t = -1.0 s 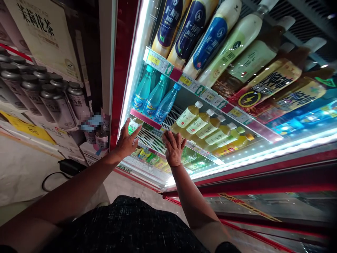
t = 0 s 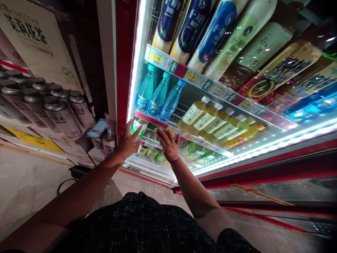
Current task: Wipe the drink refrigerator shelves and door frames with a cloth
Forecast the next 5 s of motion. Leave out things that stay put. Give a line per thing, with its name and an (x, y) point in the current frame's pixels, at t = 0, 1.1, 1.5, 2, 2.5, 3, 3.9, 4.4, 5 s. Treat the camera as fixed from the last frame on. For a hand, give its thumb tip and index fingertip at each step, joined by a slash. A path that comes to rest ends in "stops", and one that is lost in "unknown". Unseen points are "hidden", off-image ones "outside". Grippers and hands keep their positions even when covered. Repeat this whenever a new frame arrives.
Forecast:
beige cleaning cloth: (163, 136) (142, 129) (137, 128) (138, 132) (141, 133) (143, 131) (159, 142) (169, 143) (174, 144)
left hand: (137, 138)/(143, 125) (131, 135)/(136, 120) (127, 136)/(127, 120) (125, 138)/(125, 121) (127, 141)/(128, 125) (131, 142)/(133, 125) (140, 145)/(143, 130) (141, 145)/(143, 129) (148, 147)/(152, 132)
right hand: (162, 140)/(156, 132) (142, 133)/(136, 124) (134, 132)/(127, 125) (133, 136)/(127, 129) (137, 137)/(131, 129) (142, 137)/(136, 129) (157, 146)/(150, 139) (164, 147)/(158, 140) (172, 149)/(167, 142)

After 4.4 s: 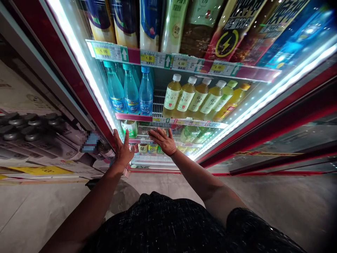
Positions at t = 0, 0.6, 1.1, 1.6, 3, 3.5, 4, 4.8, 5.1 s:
beige cleaning cloth: (158, 135) (164, 134) (173, 137) (180, 137) (192, 141) (201, 142) (208, 143) (218, 142) (214, 145)
left hand: (133, 145)/(128, 130) (140, 145)/(137, 129) (141, 145)/(138, 129) (142, 145)/(136, 129) (144, 145)/(133, 129) stops
right hand: (155, 140)/(146, 135) (164, 139)/(155, 135) (172, 142)/(164, 139) (179, 141)/(171, 138) (192, 144)/(187, 140) (199, 145)/(193, 142) (206, 146)/(201, 141) (215, 145)/(210, 140) (212, 148)/(206, 143)

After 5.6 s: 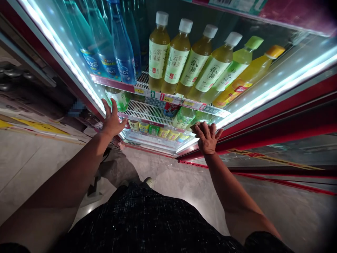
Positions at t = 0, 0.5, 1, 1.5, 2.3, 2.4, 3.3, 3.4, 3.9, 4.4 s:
beige cleaning cloth: (201, 129) (187, 130) (180, 131) (180, 128) (191, 133) (190, 132) (192, 133) (192, 132) (189, 132) (181, 131)
right hand: (199, 134)/(194, 126) (189, 134)/(183, 127) (177, 135)/(169, 130) (177, 133)/(170, 128) (189, 136)/(182, 132) (189, 136)/(181, 132) (190, 136)/(182, 131) (189, 136)/(182, 131) (189, 136)/(181, 132) (178, 134)/(170, 130)

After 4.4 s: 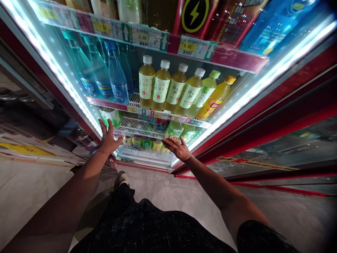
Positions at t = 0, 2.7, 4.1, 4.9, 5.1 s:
beige cleaning cloth: (172, 143) (152, 140) (126, 135) (111, 132) (108, 125)
left hand: (123, 137)/(108, 119) (127, 143)/(125, 138) (116, 144)/(115, 138) (115, 144)/(110, 138) (115, 144)/(107, 139)
right hand: (169, 146)/(161, 143) (153, 145)/(148, 140) (126, 137)/(123, 130) (113, 134)/(105, 129) (111, 131)/(104, 125)

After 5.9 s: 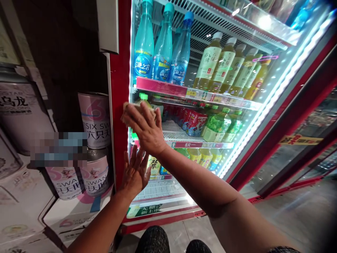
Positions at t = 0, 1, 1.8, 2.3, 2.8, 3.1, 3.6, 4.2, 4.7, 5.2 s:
beige cleaning cloth: (136, 114) (163, 132) (170, 144) (193, 139) (167, 162) (175, 138) (169, 146) (182, 136) (187, 142) (198, 147)
left hand: (150, 166)/(149, 149) (142, 170)/(146, 155) (148, 169)/(148, 155) (175, 168)/(179, 153) unknown
right hand: (137, 131)/(124, 118) (159, 144)/(150, 134) (172, 154)/(169, 142) (201, 137)/(199, 131) (169, 170)/(171, 156) (171, 153)/(165, 141) (169, 155)/(164, 144) (172, 146)/(176, 132) (182, 150)/(188, 137) (192, 150)/(198, 139)

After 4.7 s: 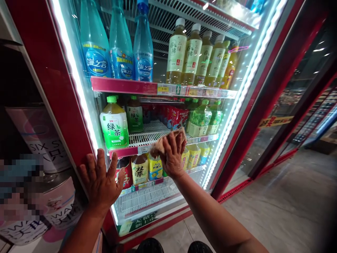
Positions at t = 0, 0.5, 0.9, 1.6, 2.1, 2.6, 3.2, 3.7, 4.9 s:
beige cleaning cloth: (167, 143) (180, 146) (191, 143) (199, 143) (219, 133) (214, 133) (218, 142) (214, 142) (189, 154)
left hand: (122, 170)/(115, 154) (123, 171)/(116, 156) (125, 171)/(116, 156) (128, 172)/(117, 156) (129, 173)/(117, 157) (129, 173)/(121, 158) (131, 177)/(124, 160) (133, 179)/(123, 162) (128, 181)/(123, 167)
right hand: (164, 152)/(167, 138) (175, 151)/(178, 138) (185, 147)/(190, 135) (194, 146)/(200, 134) (212, 139)/(220, 127) (211, 141)/(218, 129) (211, 150)/(217, 137) (207, 149)/(213, 137) (189, 157)/(195, 144)

